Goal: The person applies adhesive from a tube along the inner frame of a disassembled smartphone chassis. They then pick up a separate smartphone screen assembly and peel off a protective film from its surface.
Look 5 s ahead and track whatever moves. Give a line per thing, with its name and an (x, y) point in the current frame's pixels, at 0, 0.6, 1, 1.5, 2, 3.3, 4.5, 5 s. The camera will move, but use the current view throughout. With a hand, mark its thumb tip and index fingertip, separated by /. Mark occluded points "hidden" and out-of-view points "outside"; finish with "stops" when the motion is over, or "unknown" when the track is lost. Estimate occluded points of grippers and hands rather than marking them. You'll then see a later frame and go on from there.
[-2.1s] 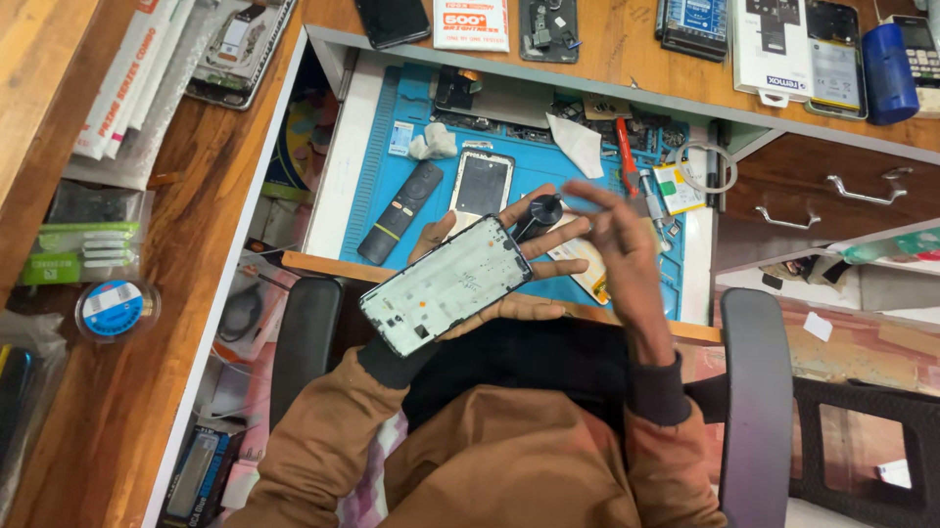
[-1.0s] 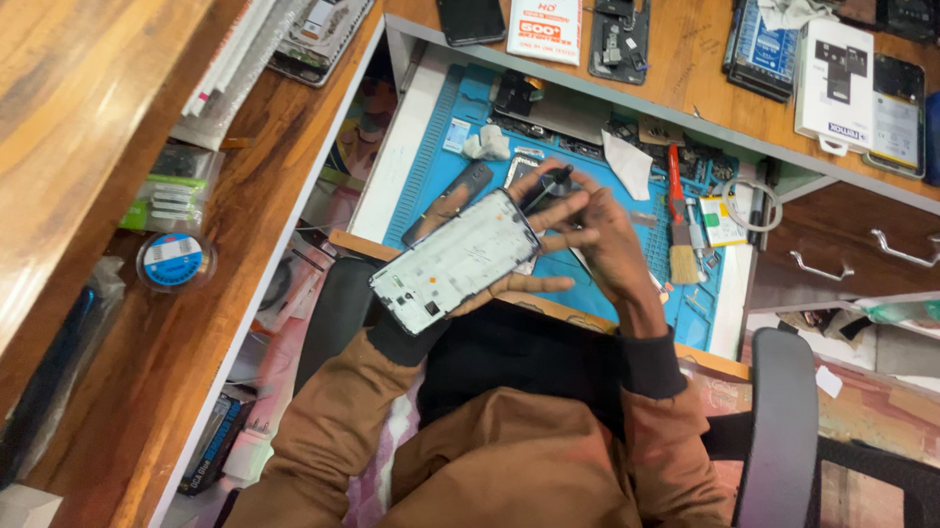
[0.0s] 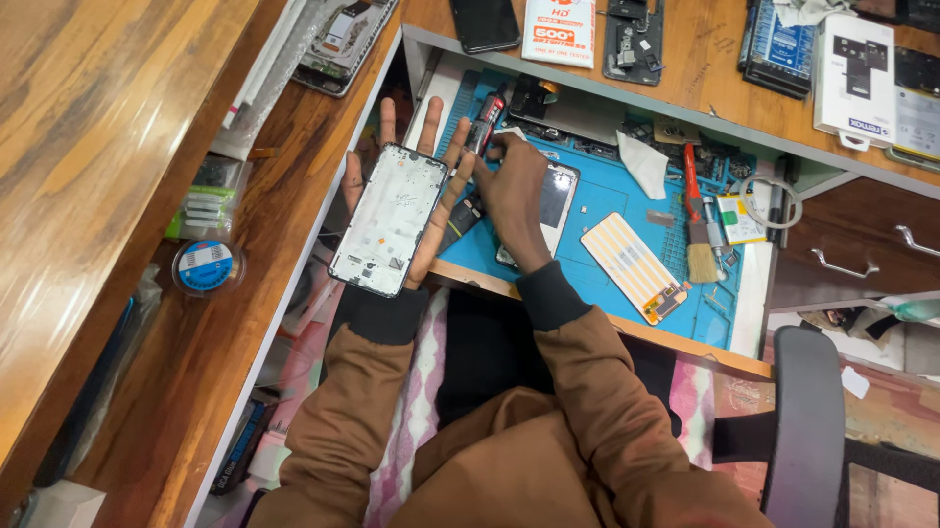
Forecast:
silver phone chassis with black rim: (388, 220) (457, 238) (562, 251) (567, 254) (571, 253) (585, 230) (653, 240) (653, 240)
striped phone screen assembly: (634, 267) (634, 267) (634, 267) (634, 267) (621, 272) (695, 257) (646, 279) (707, 303)
left hand: (345, 152)/(384, 95) (429, 188)/(424, 112) (514, 226)/(480, 143) (456, 183)/(495, 164) (442, 217)/(451, 175) (454, 173)/(514, 153) (545, 199)/(539, 174) (624, 262)/(638, 253)
right hand: (469, 149)/(491, 135) (507, 279)/(476, 265) (507, 325)/(530, 263) (611, 289)/(663, 238) (610, 306)/(643, 274) (711, 256)/(710, 251) (674, 281)/(654, 274) (743, 317)/(722, 301)

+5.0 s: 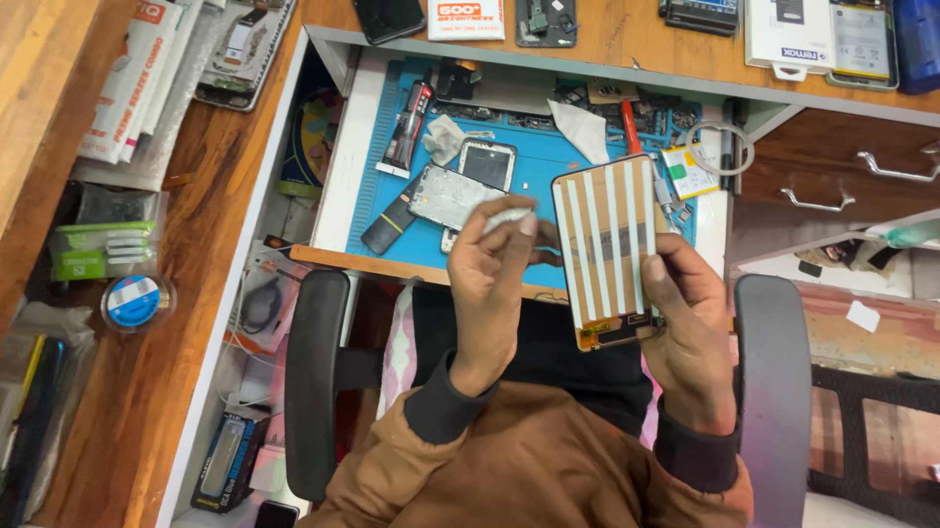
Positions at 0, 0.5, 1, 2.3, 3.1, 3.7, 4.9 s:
striped phone screen assembly: (608, 252) (600, 254) (555, 273) (559, 293) (554, 297) (554, 303) (546, 286)
left hand: (519, 225)/(535, 213) (572, 230)/(569, 203) (582, 198)/(578, 173) (575, 249)/(562, 241) (559, 244)/(555, 235) (573, 248)/(562, 219) (559, 250)/(551, 254)
right hand: (653, 261)/(635, 248) (639, 262)/(626, 249) (630, 286)/(570, 250) (596, 339)/(577, 270) (580, 346)/(568, 271) (593, 348)/(574, 282) (562, 338)/(553, 269)

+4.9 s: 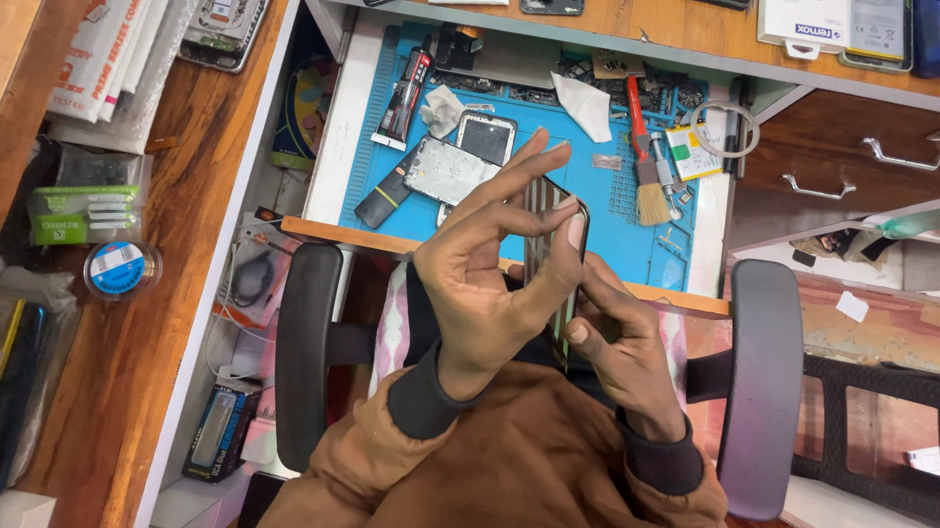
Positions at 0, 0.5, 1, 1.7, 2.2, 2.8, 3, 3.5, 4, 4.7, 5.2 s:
striped phone screen assembly: (555, 273) (553, 265) (549, 254) (552, 254) (543, 251) (543, 259) (542, 260) (541, 257) (541, 259) (545, 259) (552, 253)
left hand: (574, 235)/(565, 239) (570, 217)/(564, 220) (564, 203)/(562, 202) (566, 207)/(563, 189) (558, 202)/(555, 194) (555, 207)/(553, 194) (554, 207)/(551, 199) (551, 204)/(547, 208) (554, 205)/(551, 205) (556, 210)/(550, 208) (573, 205)/(565, 190)
right hand: (570, 327)/(562, 256) (574, 313)/(573, 249) (567, 297)/(565, 237) (569, 294)/(566, 237) (557, 295)/(557, 234) (560, 298)/(558, 239) (559, 299)/(558, 241) (558, 293)/(556, 238) (557, 296)/(553, 239) (562, 295)/(559, 237) (568, 283)/(561, 225)

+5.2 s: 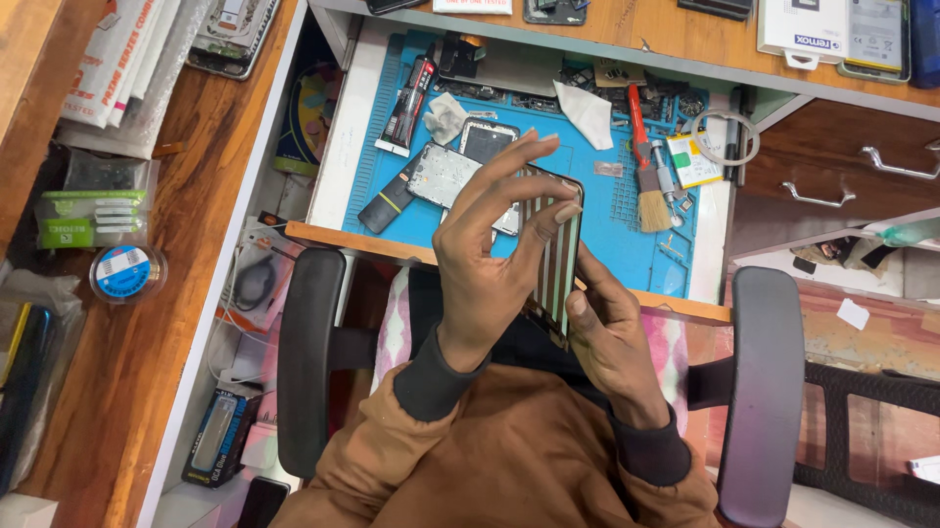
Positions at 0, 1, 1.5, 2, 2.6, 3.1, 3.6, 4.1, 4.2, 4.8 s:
striped phone screen assembly: (552, 257) (557, 274) (584, 249) (650, 204) (640, 214) (622, 233) (596, 247) (580, 253) (574, 254) (571, 256)
thin white protective film strip: (567, 264) (563, 275) (607, 286) (537, 396) (860, 445) hidden hidden hidden hidden hidden
left hand: (573, 209)/(565, 195) (553, 207)/(575, 189) (570, 295)/(593, 298) (530, 329)/(561, 310) (852, 377)/(893, 346) (653, 178)/(649, 158) (612, 182)/(613, 160) (597, 189)/(594, 168) (589, 186)/(589, 164) (567, 182)/(595, 161)
right hand: (568, 286)/(562, 229) (574, 306)/(562, 246) (645, 269)/(601, 226) (709, 233)/(642, 179) (695, 245)/(629, 190) (673, 263)/(599, 241) (640, 288)/(596, 228) (614, 291)/(579, 237) (606, 292)/(575, 237) (606, 295)/(577, 243)

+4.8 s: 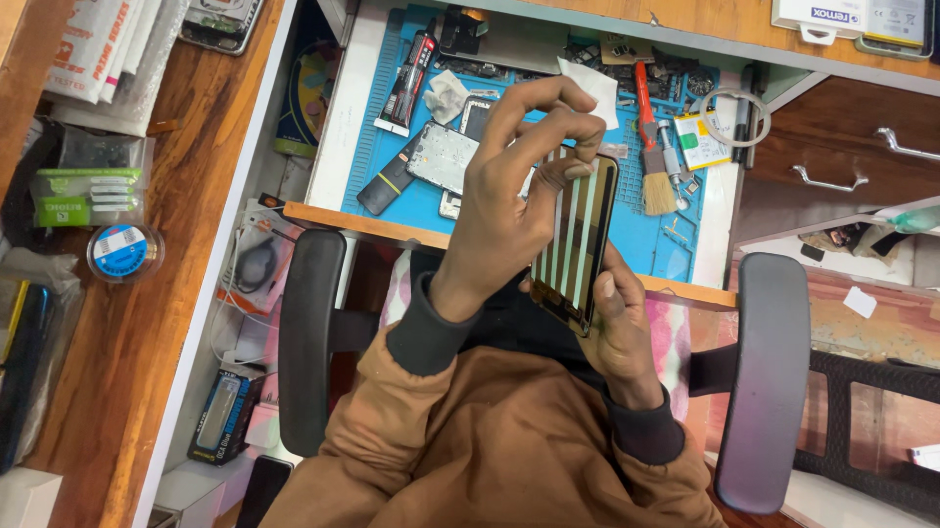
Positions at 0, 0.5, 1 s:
left hand: (571, 162)/(599, 139) (590, 174)/(588, 152) (582, 182)/(579, 165)
right hand: (609, 280)/(580, 228) (619, 286)/(563, 234) (620, 285)/(556, 235)

